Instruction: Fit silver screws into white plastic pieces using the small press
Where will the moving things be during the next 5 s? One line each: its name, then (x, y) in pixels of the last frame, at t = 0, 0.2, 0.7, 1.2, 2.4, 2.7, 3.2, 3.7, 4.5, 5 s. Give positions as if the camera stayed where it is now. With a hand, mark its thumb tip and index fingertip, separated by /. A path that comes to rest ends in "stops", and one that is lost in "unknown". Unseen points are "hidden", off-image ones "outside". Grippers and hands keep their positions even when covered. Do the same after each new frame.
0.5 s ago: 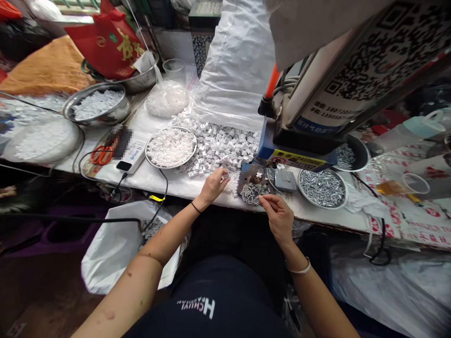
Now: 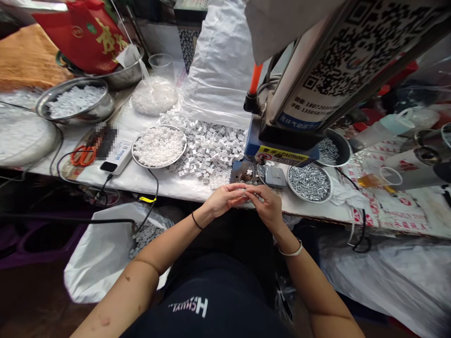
small white plastic piece: (245, 192) (244, 193) (243, 193) (253, 168) (253, 168) (250, 172) hidden hidden hidden hidden
left hand: (244, 192)/(247, 186) (245, 193)/(246, 186) (244, 194)/(245, 188) (249, 178)/(248, 165) (253, 174)/(253, 169) (249, 167)/(251, 165) (253, 170)/(250, 165) (250, 185)/(248, 184) (248, 186)/(248, 185) (244, 185)/(243, 181)
right hand: (248, 192)/(244, 192) (247, 197)/(242, 193) (245, 202)/(240, 197) (257, 170)/(255, 168) (281, 191)/(273, 179) (299, 184)/(300, 183) (301, 187)/(301, 187) (303, 187)/(303, 187) (258, 188)/(255, 186) (250, 189)/(249, 189)

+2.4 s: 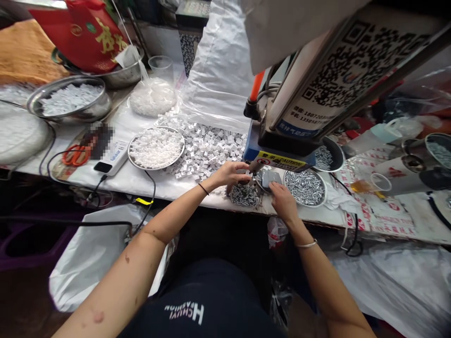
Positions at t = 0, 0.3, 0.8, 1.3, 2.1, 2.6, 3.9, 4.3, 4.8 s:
small white plastic piece: hidden hidden hidden hidden hidden hidden (221, 196) (233, 196) (238, 197)
silver screw: hidden hidden hidden hidden (252, 189) (246, 190) (236, 192) (235, 195) hidden
left hand: (251, 177)/(251, 173) (247, 170)/(249, 168) (250, 174)/(247, 169) (247, 188)/(245, 187) (245, 189)/(245, 188) (242, 188)/(241, 184) (220, 193)/(221, 195) (233, 195)/(237, 202) (236, 191)/(240, 200)
right hand: (278, 194)/(270, 183) (295, 188)/(296, 187) (297, 191)/(297, 190) (298, 191)/(298, 191) (255, 191)/(252, 189) (248, 192)/(247, 192) (238, 196)/(236, 194) (239, 198)/(236, 196) (242, 202)/(238, 199)

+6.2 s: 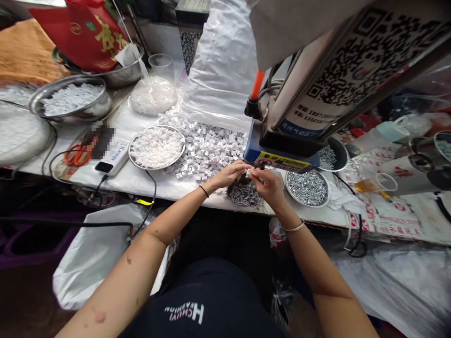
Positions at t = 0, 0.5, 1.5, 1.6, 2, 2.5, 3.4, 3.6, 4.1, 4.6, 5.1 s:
left hand: (246, 171)/(253, 169) (252, 177)/(253, 172) (248, 168)/(246, 167) (247, 170)/(246, 168) (253, 176)/(254, 178) (246, 177)/(244, 171) (244, 187)/(245, 190) (244, 188)/(245, 190) (240, 189)/(241, 192) (213, 176)/(216, 171) (237, 189)/(240, 184)
right hand: (251, 175)/(248, 175) (272, 187)/(264, 175) (253, 168)/(250, 169) (252, 171)/(248, 170) (272, 176)/(268, 174) (307, 187)/(306, 189) (248, 192)/(244, 189) (245, 193)/(243, 189) (241, 193)/(240, 183) (244, 191)/(244, 185) (242, 189)/(239, 188)

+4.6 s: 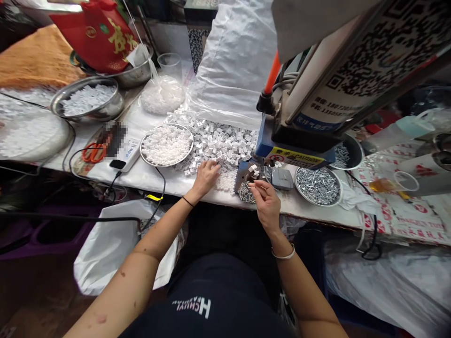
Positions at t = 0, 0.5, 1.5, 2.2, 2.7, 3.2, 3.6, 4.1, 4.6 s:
small white plastic piece: hidden (247, 187) (262, 173) (255, 170) (259, 171) (257, 163) (254, 165) (262, 178) (261, 177)
left hand: (221, 174)/(224, 169) (246, 186)/(248, 182) (249, 173)/(250, 166) (259, 175)/(260, 166) (260, 175)/(261, 171) (262, 169)/(260, 164) (255, 169)/(255, 164) (257, 175)/(259, 171) (253, 185)/(249, 187)
right hand: (252, 189)/(253, 183) (251, 186)/(248, 185) (263, 178)/(261, 175) (261, 174)/(255, 177) (284, 190)/(278, 177) (267, 173)/(265, 167) (263, 170)/(263, 170) (287, 181)/(284, 177) (314, 188)/(313, 190)

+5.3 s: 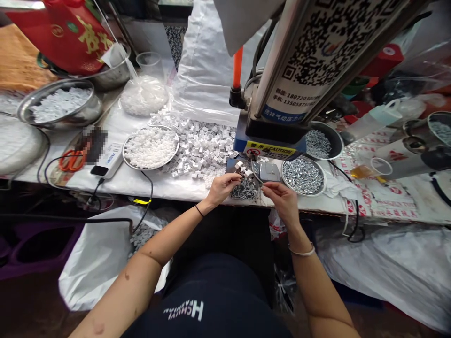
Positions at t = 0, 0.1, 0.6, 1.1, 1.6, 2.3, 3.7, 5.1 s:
small white plastic piece: hidden hidden hidden hidden (213, 175) (234, 186) (244, 165) (246, 166)
silver screw: (261, 186) (253, 185) (242, 184) (239, 187) (233, 184) (236, 184) hidden hidden
left hand: (239, 182)/(242, 178) (239, 182)/(241, 176) (242, 184)/(242, 176) (202, 174)/(203, 173) (209, 174)/(212, 172) (233, 186)/(235, 176) (240, 164)/(245, 161) (249, 170)/(248, 170)
right hand: (264, 187)/(264, 184) (254, 187)/(255, 186) (244, 184)/(242, 183) (241, 189)/(239, 186) (235, 185)/(235, 184) (238, 191)/(233, 187) (247, 166)/(245, 165) (246, 177)/(248, 175)

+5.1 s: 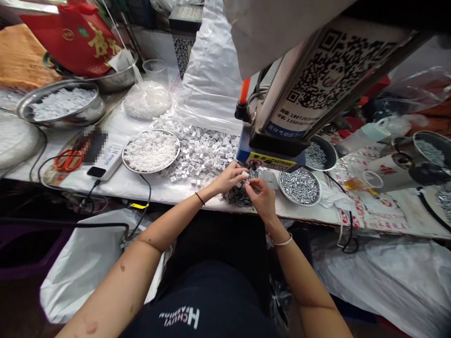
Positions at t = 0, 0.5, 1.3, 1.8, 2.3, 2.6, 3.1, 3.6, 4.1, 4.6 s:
small white plastic piece: hidden hidden hidden hidden hidden (203, 179) (236, 196) (236, 192) (242, 172) (241, 172)
left hand: (248, 178)/(247, 178) (246, 170)/(244, 174) (237, 193)/(238, 195) (237, 193)/(236, 190) (205, 186)/(204, 179) (207, 183)/(205, 180) (234, 193)/(235, 193) (233, 193)/(235, 195) (243, 178)/(243, 166) (245, 180)/(244, 167)
right hand: (245, 185)/(246, 183) (290, 185)/(290, 189) (289, 186)/(289, 183) (241, 195)/(238, 194) (240, 198)/(237, 195) (239, 198)/(238, 195) (240, 200)/(235, 196) (237, 206)/(231, 198) (247, 174)/(244, 173) (246, 176)/(239, 176)

